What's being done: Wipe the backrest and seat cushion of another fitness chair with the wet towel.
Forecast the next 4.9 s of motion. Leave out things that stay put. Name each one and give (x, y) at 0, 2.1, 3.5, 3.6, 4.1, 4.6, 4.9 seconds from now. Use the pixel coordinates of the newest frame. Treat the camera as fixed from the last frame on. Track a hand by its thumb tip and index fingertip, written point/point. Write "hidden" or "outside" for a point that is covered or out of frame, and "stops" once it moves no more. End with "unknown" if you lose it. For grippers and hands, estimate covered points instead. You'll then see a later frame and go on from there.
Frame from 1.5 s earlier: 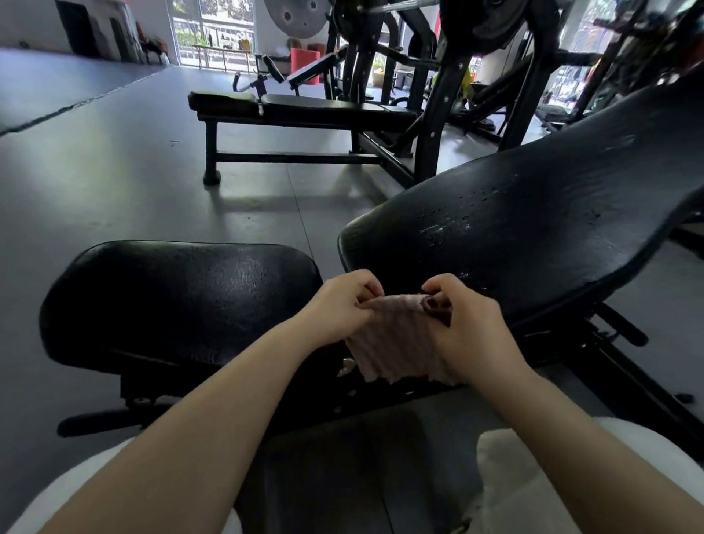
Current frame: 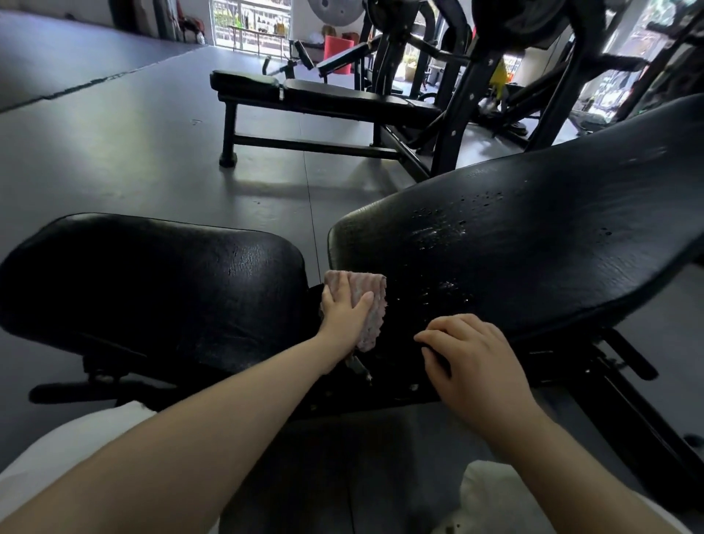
small pink towel: (359, 305) (652, 250) outside outside outside outside outside
left hand: (367, 290)/(339, 267) (598, 256)/(605, 233) outside outside outside outside outside
right hand: (428, 346)/(418, 341) (593, 261)/(664, 246) outside outside outside outside outside

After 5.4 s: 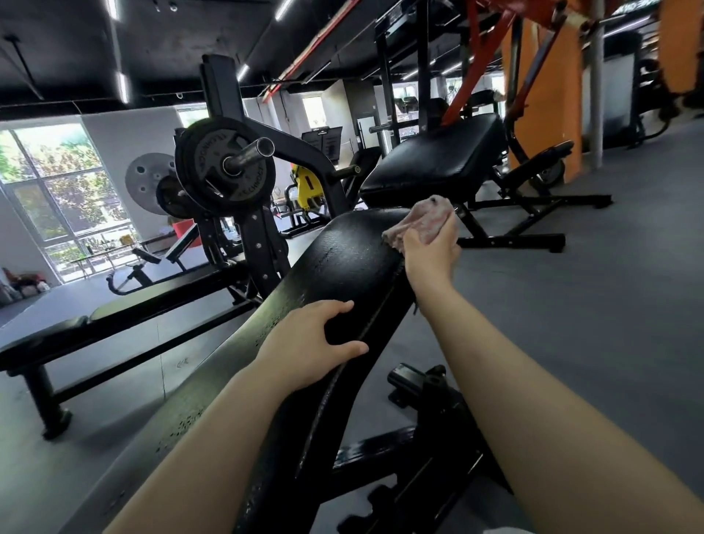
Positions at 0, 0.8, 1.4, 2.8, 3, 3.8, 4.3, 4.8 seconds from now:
small pink towel: (422, 222) (311, 405) (296, 442) outside outside outside outside outside
left hand: (366, 341)/(355, 292) outside outside outside outside outside outside outside
right hand: (411, 230)/(450, 203) (282, 440)/(347, 378) (267, 474)/(335, 407) outside outside outside outside outside

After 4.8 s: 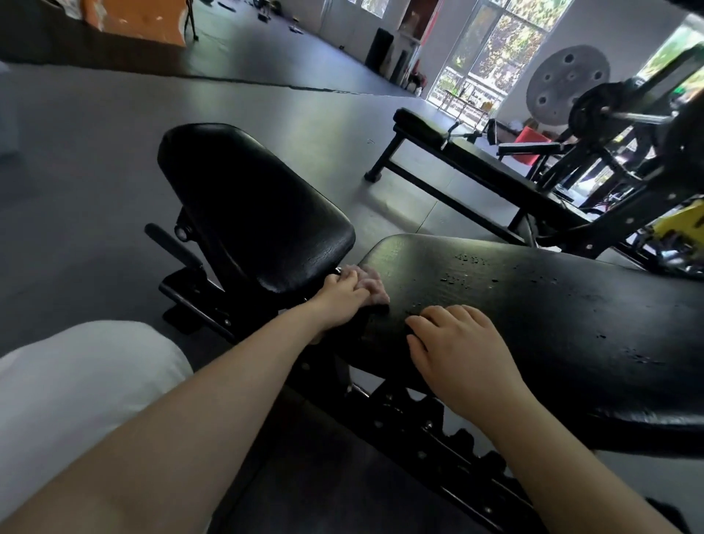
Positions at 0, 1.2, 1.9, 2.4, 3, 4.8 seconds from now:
small pink towel: (365, 286) (428, 352) outside outside outside outside
left hand: (374, 285)/(352, 275) (463, 390)/(474, 342) outside outside outside outside
right hand: (412, 335)/(418, 340) (532, 379)/(527, 350) outside outside outside outside

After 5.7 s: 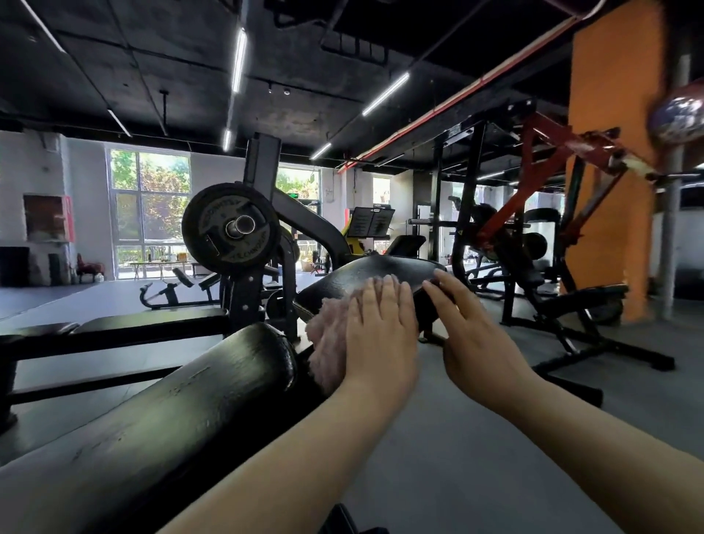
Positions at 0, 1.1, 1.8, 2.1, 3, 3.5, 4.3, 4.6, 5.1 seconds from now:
small pink towel: (339, 336) (374, 292) (412, 271) (408, 263) (437, 259) (443, 283) (410, 287) (400, 293) (357, 320)
left hand: (407, 321)/(396, 269) (351, 265)/(364, 263) (406, 263)/(416, 258) (418, 236)/(426, 254) (445, 247)/(452, 266) (447, 292)/(455, 297) (323, 352)/(342, 335) (297, 377)/(335, 358) (300, 378)/(322, 376)
right hand: (455, 344)/(430, 288) (361, 285)/(360, 272) (418, 247)/(417, 262) (420, 223)/(412, 254) (449, 239)/(431, 270) (475, 274)/(444, 277) (394, 275)/(437, 290) (370, 292)/(425, 265) (333, 319)/(334, 292)

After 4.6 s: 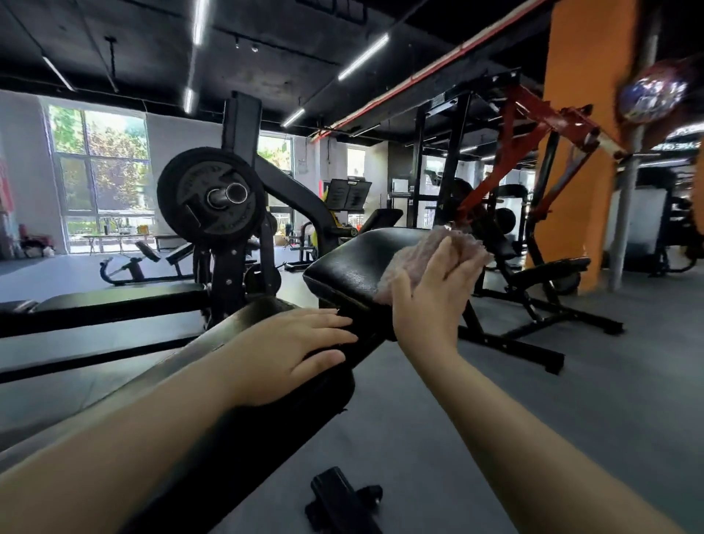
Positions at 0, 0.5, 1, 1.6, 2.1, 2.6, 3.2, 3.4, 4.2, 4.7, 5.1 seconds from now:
small pink towel: (429, 264) (384, 293) (392, 256) (401, 266) (375, 301) (366, 263) (385, 268) (385, 270) (421, 246) (382, 279) (335, 276)
left hand: (345, 352)/(367, 331) (345, 353)/(354, 350) (347, 354)/(352, 354) (346, 354)/(354, 350) (351, 280)/(366, 267) (375, 261)/(373, 248) (395, 262)/(392, 248) (399, 266)/(398, 246) (462, 243)/(460, 225) (410, 283)/(413, 241) (351, 261)/(351, 258)
right hand: (399, 264)/(453, 236) (361, 292)/(357, 264) (362, 266)/(373, 242) (384, 263)/(389, 240) (377, 254)/(365, 250) (427, 248)/(430, 259) (435, 254)/(435, 267) (438, 254)/(434, 261) (420, 260)/(441, 234) (395, 276)/(406, 252) (385, 294)/(406, 291)

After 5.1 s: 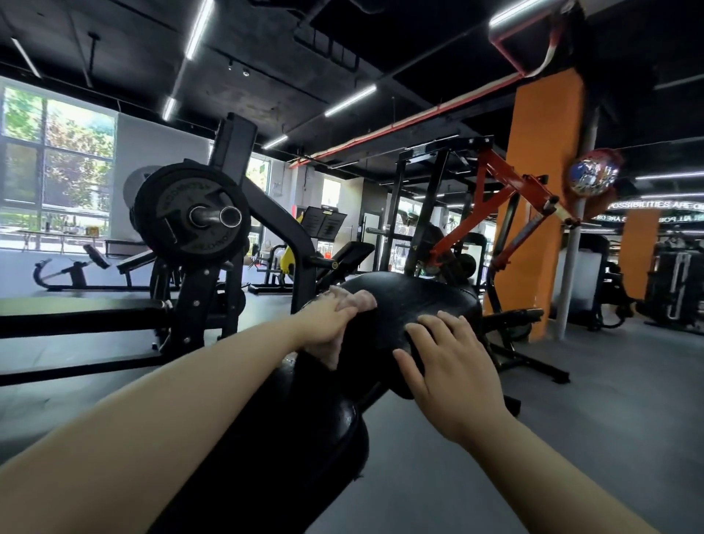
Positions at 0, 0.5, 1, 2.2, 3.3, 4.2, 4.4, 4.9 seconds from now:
small pink towel: (336, 319) (248, 363) (227, 363) (256, 437) (174, 484) (123, 494) (130, 514) (71, 520)
left hand: (356, 306)/(352, 301) (276, 337)/(301, 335) (248, 341)/(244, 328) (281, 443)/(284, 388) outside outside outside outside
right hand: (399, 349)/(414, 344) (335, 395)/(330, 380) (334, 414)/(326, 396) (336, 428)/(331, 399) (91, 520)/(171, 429) outside/(98, 470) outside/(121, 472) outside/(48, 502)

